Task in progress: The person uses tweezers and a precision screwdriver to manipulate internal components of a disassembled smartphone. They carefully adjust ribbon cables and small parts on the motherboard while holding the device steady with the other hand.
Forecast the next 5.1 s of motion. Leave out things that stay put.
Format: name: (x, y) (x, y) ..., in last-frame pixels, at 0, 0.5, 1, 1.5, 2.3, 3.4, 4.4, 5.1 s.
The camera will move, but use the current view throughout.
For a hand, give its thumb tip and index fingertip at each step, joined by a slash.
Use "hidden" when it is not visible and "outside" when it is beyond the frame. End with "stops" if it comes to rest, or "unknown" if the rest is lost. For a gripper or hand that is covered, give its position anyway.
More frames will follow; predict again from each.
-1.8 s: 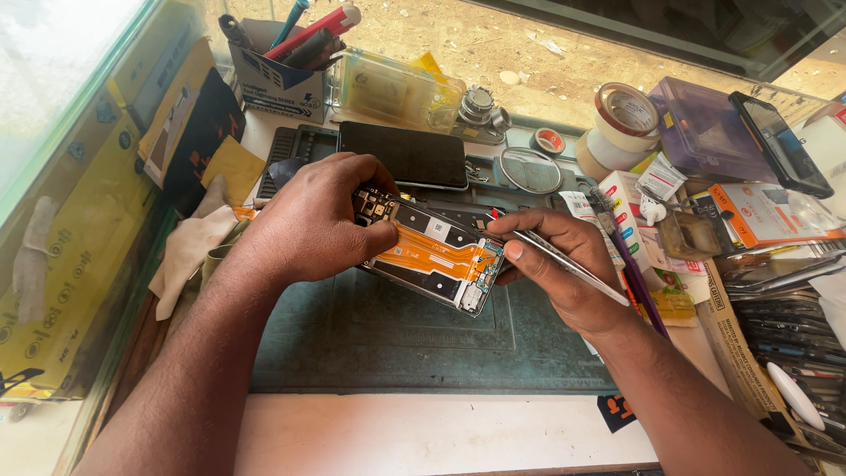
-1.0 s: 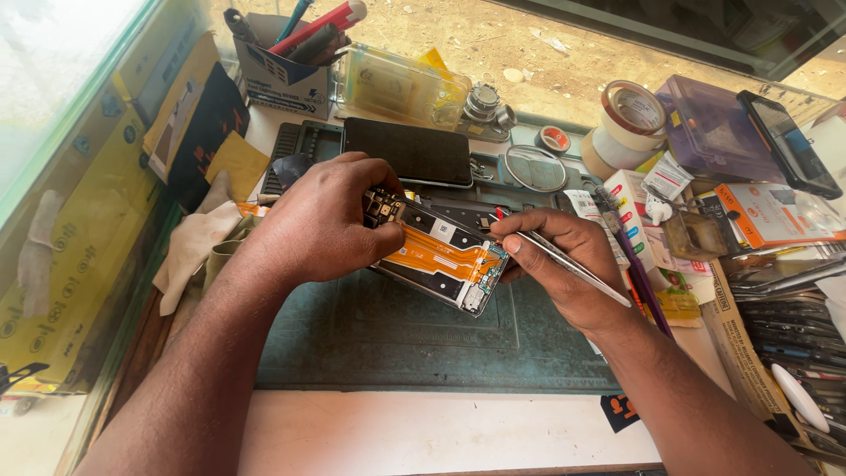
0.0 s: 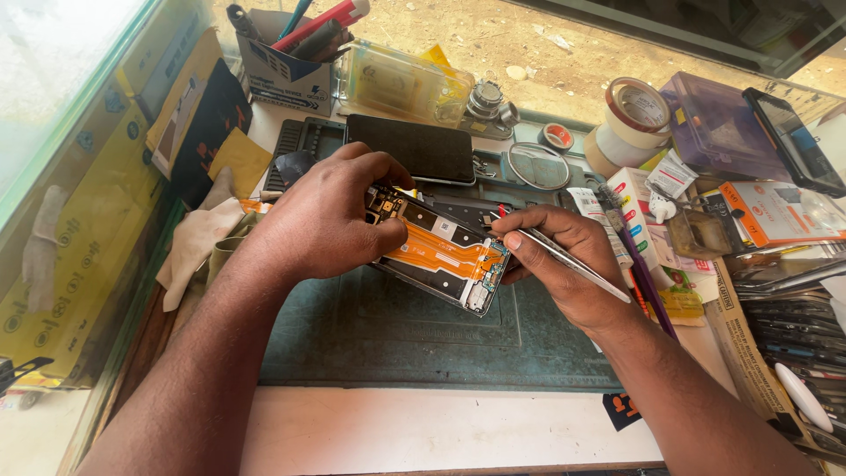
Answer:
opened smartphone with orange ribbon cable: (436, 250) (432, 247) (433, 240) (441, 244) (437, 256) (458, 293) (432, 292) (418, 277)
silver metal tweezers: (571, 262) (575, 262) (571, 262) (579, 267) (583, 276) (585, 284) (589, 292) (606, 274)
left hand: (395, 231)/(401, 181) (393, 215)/(392, 191) (387, 213)/(394, 205) (423, 278)/(391, 212) (407, 205)/(430, 296) (430, 340)/(433, 282) (438, 353)/(466, 247) (417, 330)/(451, 234)
right hand: (513, 240)/(498, 231) (517, 235)/(498, 224) (520, 250)/(499, 213) (534, 243)/(512, 206) (533, 248)/(526, 231) (532, 284)/(530, 254) (540, 261)/(533, 219) (535, 284)/(528, 275)

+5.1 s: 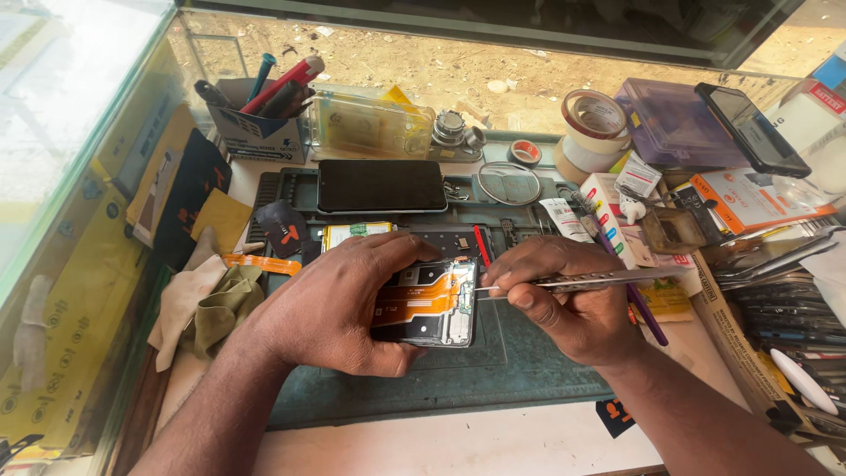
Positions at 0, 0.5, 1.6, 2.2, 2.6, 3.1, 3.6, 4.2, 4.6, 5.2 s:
opened smartphone with orange ribbon cable: (403, 304) (410, 309) (419, 300) (403, 288) (416, 290) (417, 290) (418, 291) (417, 289) (417, 288) (415, 303)
silver metal tweezers: (582, 280) (581, 292) (587, 267) (554, 282) (551, 282) (554, 278) (551, 281) (552, 279) (551, 276) (559, 264)
left hand: (406, 356)/(431, 258) (409, 360)/(438, 263) (426, 353)/(442, 252) (437, 319)/(401, 275) (452, 321)/(407, 274) (457, 315)/(413, 274) (451, 318)/(414, 270) (453, 320)/(414, 254) (454, 320)/(416, 251) (459, 318)/(411, 293)
right hand: (514, 299)/(509, 290) (511, 315)/(507, 300) (521, 292)/(516, 276) (494, 278)/(490, 261) (493, 273)/(494, 262) (495, 269)/(495, 254) (490, 275)/(493, 257) (494, 271)/(496, 258) (494, 272)/(496, 256) (501, 273)/(500, 253)

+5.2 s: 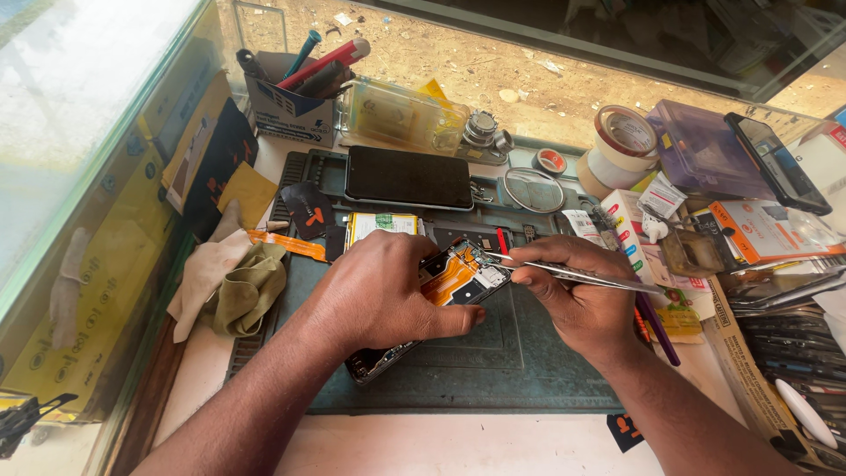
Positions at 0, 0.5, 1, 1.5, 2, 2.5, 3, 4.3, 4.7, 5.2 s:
opened smartphone with orange ribbon cable: (428, 300) (423, 306) (422, 308) (419, 313) (423, 291) (438, 283) (440, 283) (435, 289) (436, 288) (435, 295)
silver metal tweezers: (576, 275) (571, 270) (564, 267) (561, 268) (554, 261) (547, 254) (543, 257) (538, 250) (537, 249) (545, 244)
left hand: (473, 320)/(424, 290) (475, 320)/(422, 298) (475, 323)/(424, 304) (468, 325)/(426, 310) (460, 317)/(422, 257) (466, 319)/(444, 251) (468, 320)/(451, 248) (470, 338)/(444, 247) (469, 342)/(445, 249) (464, 352)/(447, 260)
right hand: (518, 278)/(517, 259) (513, 277)/(510, 257) (514, 276)/(511, 256) (509, 276)/(507, 255) (561, 240)/(542, 257) (501, 275)/(501, 280) (502, 276)/(508, 284) (513, 259)/(500, 269) (510, 260)/(497, 268) (516, 253)/(499, 253)

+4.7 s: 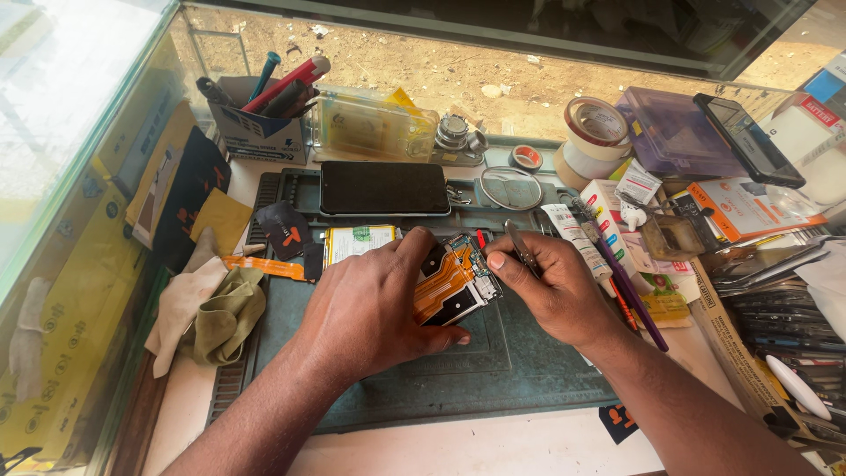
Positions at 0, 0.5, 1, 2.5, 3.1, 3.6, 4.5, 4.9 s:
opened smartphone with orange ribbon cable: (423, 294) (422, 301) (417, 315) (388, 350) (393, 332) (396, 323) (402, 342) (402, 344)
silver metal tweezers: (521, 246) (527, 240) (544, 231) (566, 289) (566, 289) (566, 289) hidden hidden
left hand: (459, 345)/(428, 254) (455, 355)/(431, 265) (450, 369)/(432, 276) (435, 396)/(402, 323) (437, 360)/(406, 299) (443, 345)/(410, 290) (449, 302)/(407, 304) (451, 298)/(405, 308)
right hand: (495, 259)/(484, 267) (500, 251)/(484, 253) (529, 230)/(508, 255) (593, 272)/(597, 276) (581, 301)/(616, 299) (600, 298)/(618, 295) (506, 269)/(501, 244) (508, 271)/(504, 246)

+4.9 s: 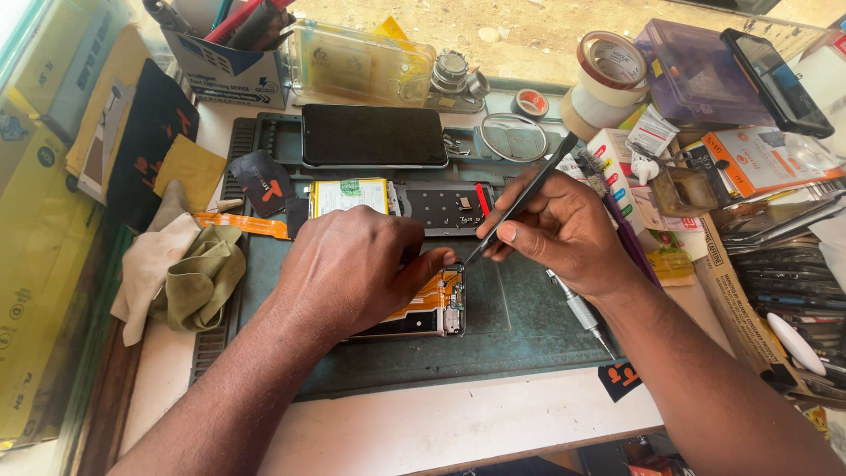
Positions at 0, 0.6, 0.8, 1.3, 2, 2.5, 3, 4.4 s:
black plastic pry tool: (521, 198) (512, 204) (509, 204) (502, 210) (495, 213) (498, 210) (496, 209) (489, 211)
right hand: (508, 231)/(504, 204) (498, 235)/(492, 215) (499, 232)/(492, 215) (491, 235)/(483, 222) (485, 234)/(479, 225) (484, 236)/(480, 222) (484, 233)/(481, 224) (479, 233)/(474, 224)

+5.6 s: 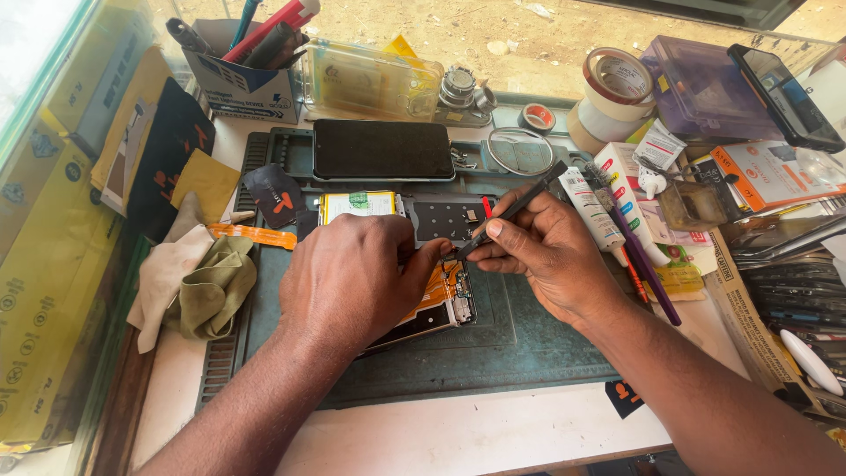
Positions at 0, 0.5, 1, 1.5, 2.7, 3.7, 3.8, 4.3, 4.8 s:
black plastic pry tool: (510, 210) (503, 214) (503, 215) (503, 217) (518, 212) (510, 221) (510, 222) (512, 221) (506, 227)
left hand: (443, 247)/(400, 268) (441, 246)/(400, 265) (438, 244)/(403, 266) (440, 237)/(411, 268) (440, 281)/(412, 273) (464, 308)/(408, 292) (462, 302)/(409, 291) (455, 307)/(414, 290) (469, 318)/(412, 298)
right hand: (499, 225)/(493, 213) (493, 222)/(488, 216) (492, 229)/(485, 219) (487, 237)/(486, 224) (498, 242)/(493, 223) (496, 253)/(488, 235) (494, 254)/(487, 234) (495, 253)/(488, 240) (492, 261)/(485, 242)

